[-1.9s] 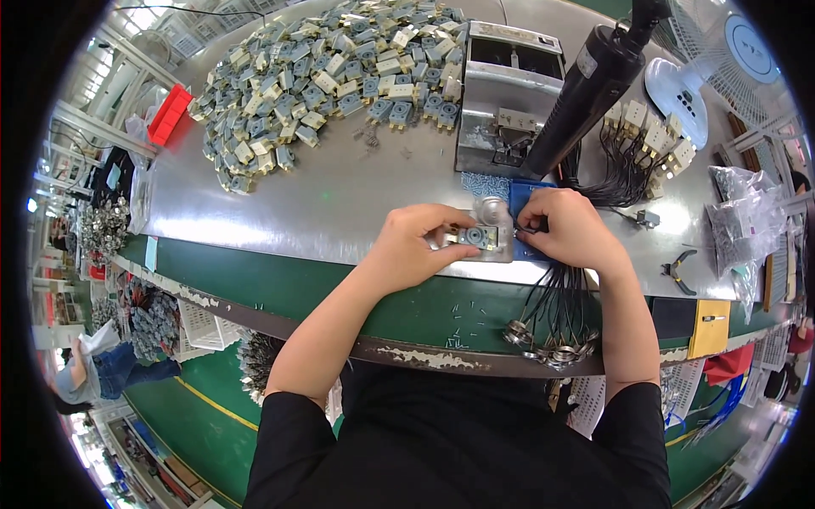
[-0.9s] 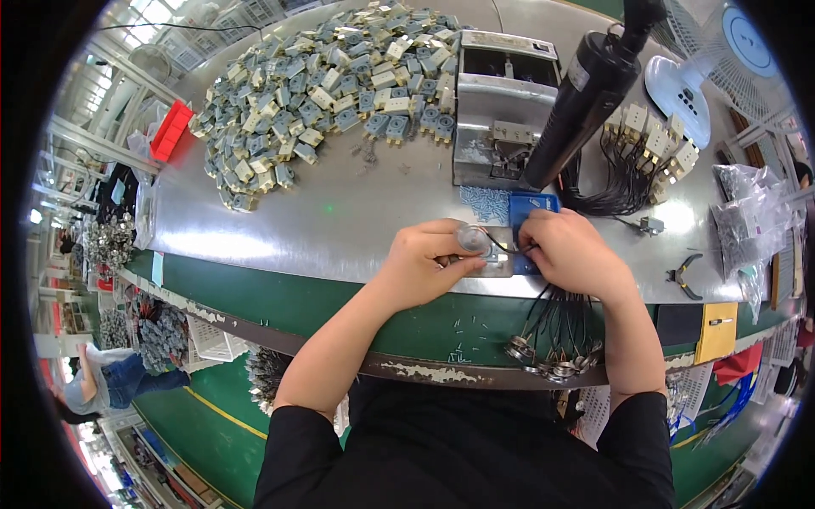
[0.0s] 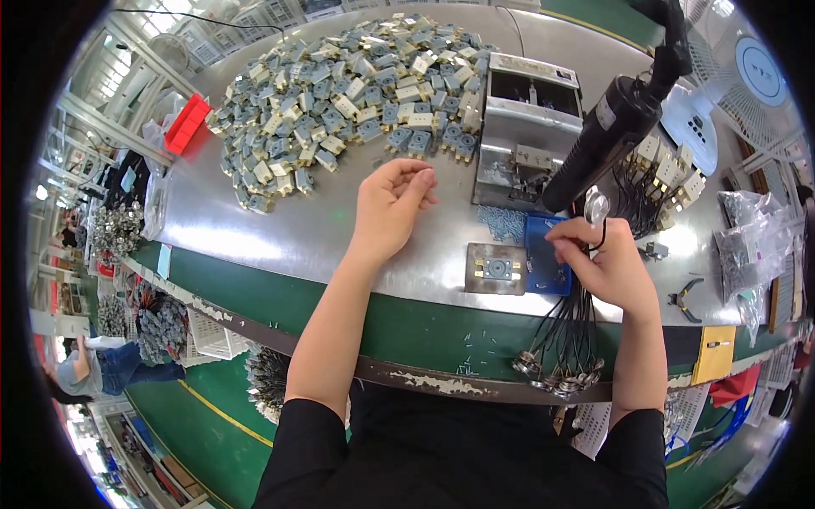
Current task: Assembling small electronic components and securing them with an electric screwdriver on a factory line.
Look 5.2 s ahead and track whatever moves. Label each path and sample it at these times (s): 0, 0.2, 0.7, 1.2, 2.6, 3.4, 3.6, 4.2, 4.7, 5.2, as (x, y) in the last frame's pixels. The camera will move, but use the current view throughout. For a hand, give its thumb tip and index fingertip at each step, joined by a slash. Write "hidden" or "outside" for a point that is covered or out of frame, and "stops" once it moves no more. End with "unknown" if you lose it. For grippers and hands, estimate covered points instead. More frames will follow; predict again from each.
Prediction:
metal disc with black lead: (596, 207) (560, 228) (558, 201) (519, 241) (503, 270) (498, 267) stops
small coil spring: (424, 172) (475, 220) (503, 267) hidden hidden hidden hidden hidden hidden hidden
left hand: (430, 182)/(430, 177) (466, 217)/(475, 203) (500, 280)/(500, 261) (500, 284)/(499, 261) (504, 286)/(502, 258) (501, 287)/(501, 262) (502, 286)/(500, 261) (504, 285)/(502, 260) (503, 286)/(503, 258) (502, 284)/(509, 261)
right hand: (565, 246)/(559, 241) (565, 261)/(559, 261) (571, 237)/(560, 227) (545, 255)/(539, 244) (525, 268)/(525, 266) (529, 269)/(521, 262) (532, 264)/(521, 255) (525, 266)/(521, 260) (520, 263)/(517, 249) (561, 256)/(575, 236)

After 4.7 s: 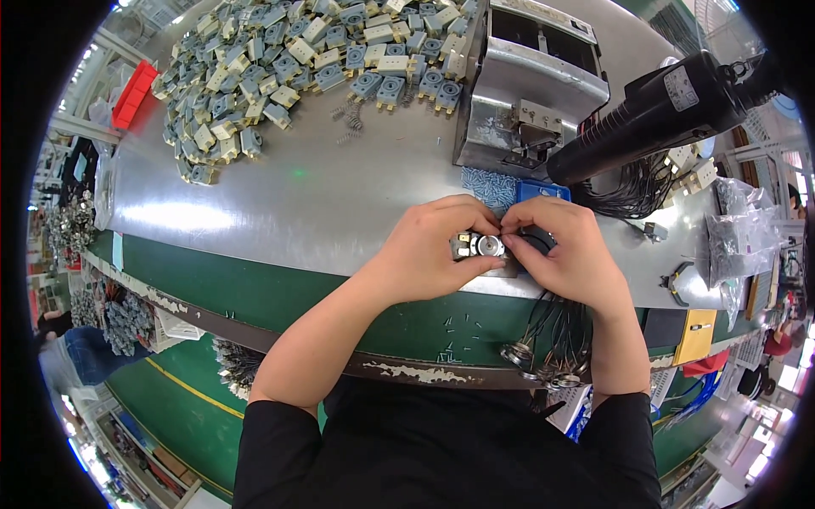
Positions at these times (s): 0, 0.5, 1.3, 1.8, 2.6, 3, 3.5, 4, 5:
black electric screwdriver: (649, 117) (649, 117) (664, 73) (653, 62) (644, 175) (638, 196) (642, 222) (698, 112) (644, 60)
right hand: (514, 240)/(511, 225) (572, 243)/(591, 222) (755, 115)/(638, 14) (743, 92)/(622, 8) (738, 253)/(592, 78) (706, 297)/(569, 117) (689, 368)/(578, 165) (791, 193)/(693, 30) (727, 81)/(612, 2)

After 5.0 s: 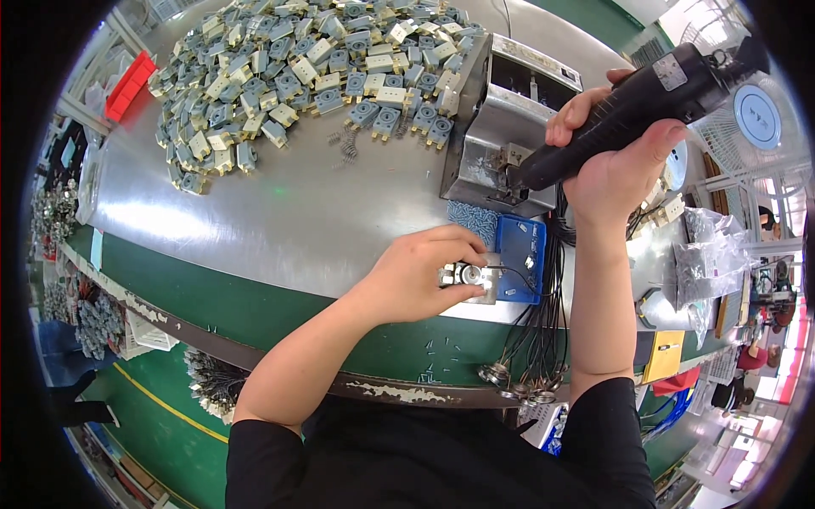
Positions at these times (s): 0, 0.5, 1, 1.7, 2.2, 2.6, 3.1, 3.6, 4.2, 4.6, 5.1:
black electric screwdriver: (624, 115) (607, 174) (558, 197) (561, 252) (573, 210) (578, 202) (631, 169) stops
grey and cream switch block: (463, 275) (463, 275) (463, 275) (463, 275) (463, 275) (463, 275) (476, 290) (493, 297) (675, 189) (676, 197) (676, 197)
metal disc with black lead: (470, 274) (470, 274) (470, 274) (470, 274) (470, 274) (470, 274) (482, 285) (493, 289) hidden hidden hidden
left hand: (472, 293)/(478, 264) (477, 289)/(474, 264) (481, 290)/(475, 261) (479, 293)/(476, 265) (479, 290)/(479, 261) (482, 298)/(487, 273) (482, 301)/(480, 278) (495, 306)/(488, 286) (486, 382)/(498, 362) (484, 370)/(489, 356) (485, 365)/(485, 354)
right hand: (695, 138)/(602, 59) (705, 214)/(568, 86) (633, 253)/(519, 115) (636, 345)/(513, 192) (651, 269)/(522, 115) (567, 199)/(576, 131) (516, 306)/(509, 276) (519, 300)/(522, 275) (672, 187)/(673, 195) (612, 237)/(612, 249) (570, 292)/(561, 297)

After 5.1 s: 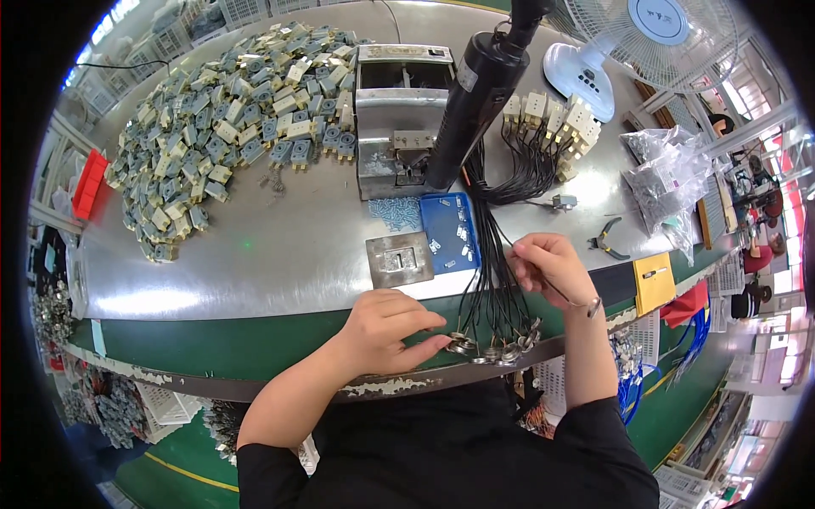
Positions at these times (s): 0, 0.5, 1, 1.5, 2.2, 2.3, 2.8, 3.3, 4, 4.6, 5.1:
metal disc with black lead: (593, 307) (386, 296) (360, 267) (414, 272) (423, 288) (424, 289) (404, 299) (407, 282) (395, 262) (411, 275) (403, 260)
small metal clip: hidden hidden hidden hidden (451, 281) (451, 283) (419, 285) (413, 274) hidden hidden hidden
left hand: (444, 339)/(438, 327) (416, 304)/(400, 269) (378, 274)/(366, 265) (414, 282)/(428, 258) (416, 298)/(441, 267) (417, 303)/(439, 271) (413, 330)/(403, 292) (418, 295)/(394, 280) (382, 260)/(384, 253) (405, 272)/(425, 281) (400, 262)/(411, 248)
right hand: (515, 249)/(508, 257) (426, 262)/(431, 257) (410, 267)/(397, 261) (445, 265)/(439, 258) (448, 277)/(450, 270) (450, 279)/(452, 272) (428, 292)/(437, 286) (424, 270)/(434, 271) (432, 281)/(399, 247) (447, 285)/(414, 265) (438, 260)/(401, 237)

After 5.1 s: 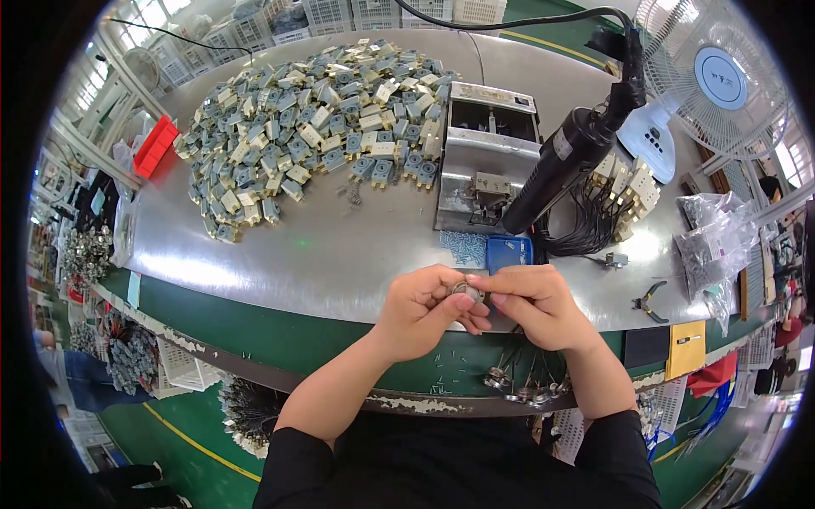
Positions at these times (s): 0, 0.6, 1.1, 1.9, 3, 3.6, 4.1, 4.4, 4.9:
metal disc with black lead: (466, 294) (553, 296) (427, 297) (528, 267) (580, 286) (606, 301) (566, 317) (503, 310) (523, 288)
grey and cream switch block: hidden (251, 202) (319, 287) (452, 287) stops
small coil spring: hidden hidden hidden hidden hidden (355, 197) (402, 243) (447, 264) (465, 290)
left hand: (463, 295)/(474, 284) (282, 227)/(268, 200) (319, 297)/(316, 265) (452, 301)/(454, 263) (408, 256)/(414, 247) (366, 218)/(362, 204) (402, 252)/(405, 226) (440, 274)/(448, 259) (462, 307)/(460, 290)
right hand: (497, 299)/(469, 273) (526, 289)/(521, 267) (505, 286)/(498, 271) (538, 266)/(512, 241) (540, 263)/(531, 258) (568, 286)/(551, 280) (550, 298)/(533, 290) (540, 308)/(524, 298) (550, 296)/(531, 291)

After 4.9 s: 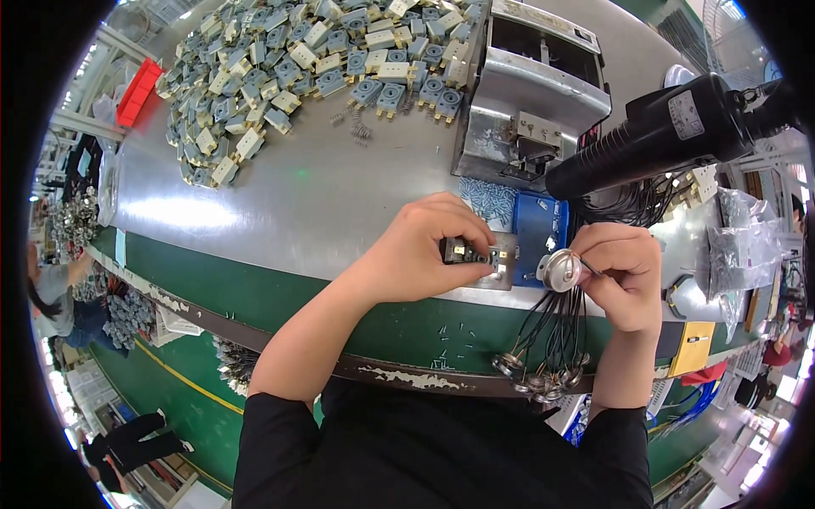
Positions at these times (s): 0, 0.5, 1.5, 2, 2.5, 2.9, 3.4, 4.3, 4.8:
black electric screwdriver: (649, 136) (649, 136) (649, 136) (649, 136) (649, 136) (649, 136) (649, 136) (649, 130) (660, 78)
metal disc with black lead: (560, 270) (489, 250) (489, 264) (491, 262) (486, 258) stops
left hand: (480, 275)/(481, 255) (484, 279)/(492, 224) (476, 276)/(487, 247) (477, 278)/(486, 249) (482, 275)/(487, 248) (480, 274)/(489, 246) stops
right hand: (590, 285)/(571, 276) (526, 262)/(520, 259) (518, 269)/(514, 261) (520, 259)/(509, 253) (528, 239)/(519, 223) (516, 262)/(511, 255) (508, 254)/(510, 244) (712, 167)/(603, 66) (748, 129)/(634, 15)

